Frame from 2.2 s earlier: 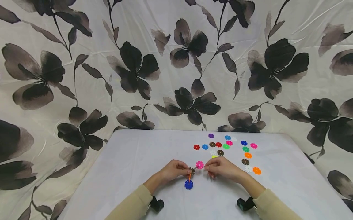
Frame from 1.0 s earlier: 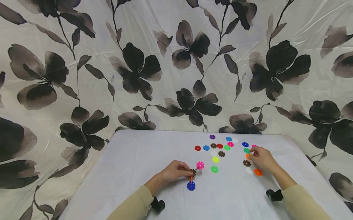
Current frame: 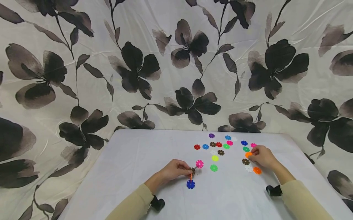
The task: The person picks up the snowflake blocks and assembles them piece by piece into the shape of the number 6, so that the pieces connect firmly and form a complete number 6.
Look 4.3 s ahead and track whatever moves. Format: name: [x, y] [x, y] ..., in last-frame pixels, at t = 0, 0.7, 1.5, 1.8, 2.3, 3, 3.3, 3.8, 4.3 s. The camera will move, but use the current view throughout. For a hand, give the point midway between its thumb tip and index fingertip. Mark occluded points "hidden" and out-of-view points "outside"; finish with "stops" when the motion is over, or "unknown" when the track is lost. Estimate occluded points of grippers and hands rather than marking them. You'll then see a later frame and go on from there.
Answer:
orange snowflake block: [249, 155] [243, 154] [225, 162] [218, 163] [211, 164] [207, 164] [206, 164] [204, 166] [201, 167]
right hand: [244, 155] [238, 155] [220, 162] [214, 164] [208, 165] [203, 166] [201, 166] [199, 168] [197, 169]

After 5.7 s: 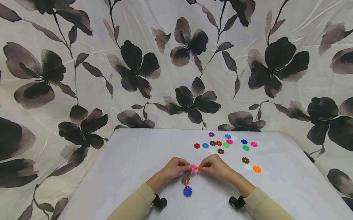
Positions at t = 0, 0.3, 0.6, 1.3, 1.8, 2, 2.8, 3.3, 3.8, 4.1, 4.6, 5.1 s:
brown snowflake block: [221, 151] [221, 151] [221, 151] [221, 151] [221, 151] [221, 152] [216, 155] [208, 160] [204, 161] [202, 162] stops
right hand: [194, 169] [196, 168] [206, 168] [220, 154] [214, 151] [215, 152] [212, 156] [203, 161] [200, 162] [198, 163] stops

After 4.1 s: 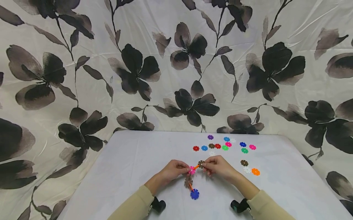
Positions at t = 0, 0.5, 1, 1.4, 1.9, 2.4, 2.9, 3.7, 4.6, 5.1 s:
multicolored snowflake block chain: [189, 182] [187, 183] [189, 183] [190, 188] [192, 192] stops
orange snowflake block: [196, 167] [196, 168] [195, 167] [190, 170] [188, 173] stops
brown snowflake block: [201, 164] [200, 166] [199, 163] [193, 165] [190, 167] stops
white snowflake block: [212, 153] [212, 153] [212, 153] [212, 153] [212, 153] [212, 153] [212, 153] [213, 154] [208, 159] [200, 165]
right hand: [197, 165] [196, 167] [195, 165] [189, 165] [186, 166] [199, 159] [206, 152] [208, 152] [204, 157] [198, 164]

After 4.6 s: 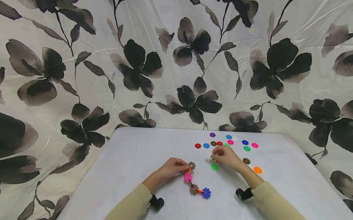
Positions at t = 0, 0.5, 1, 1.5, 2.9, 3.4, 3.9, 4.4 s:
white snowflake block: [210, 157] [202, 163] [198, 164] [197, 165] stops
right hand: [206, 155] [200, 161] [195, 164] [194, 165] [192, 166] [198, 161] [206, 152] [202, 146]

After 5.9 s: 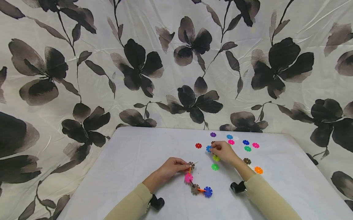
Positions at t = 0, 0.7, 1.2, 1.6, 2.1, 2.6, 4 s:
light blue snowflake block: [210, 149] [206, 154] [202, 160] [201, 159] [200, 160] [198, 161] [195, 159]
right hand: [205, 148] [202, 155] [198, 159] [197, 160] [195, 160] [194, 162] [206, 147]

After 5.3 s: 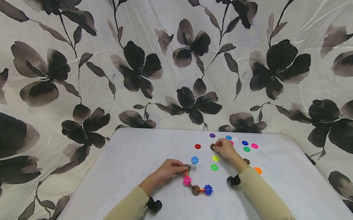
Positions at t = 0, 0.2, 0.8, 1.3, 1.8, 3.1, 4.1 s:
multicolored snowflake block chain: [196, 190] [196, 190] [197, 189] [197, 189] [199, 187] [207, 186] [207, 187]
orange snowflake block: [187, 174] [187, 173] [187, 173] [187, 173] [188, 173] [192, 182] [191, 182]
brown snowflake block: [188, 168] [188, 168] [187, 167] [188, 168] [187, 167] [188, 177] [187, 177]
white snowflake block: [191, 164] [191, 164] [191, 163] [191, 163] [190, 162] [188, 171] [187, 171]
light blue snowflake block: [195, 160] [195, 160] [194, 159] [195, 159] [193, 158] [189, 165] [188, 165]
brown snowflake block: [213, 147] [211, 147] [203, 157] [200, 157] [200, 156] [194, 161] [192, 162]
right hand: [208, 146] [207, 147] [199, 155] [194, 156] [195, 154] [188, 159] [187, 160]

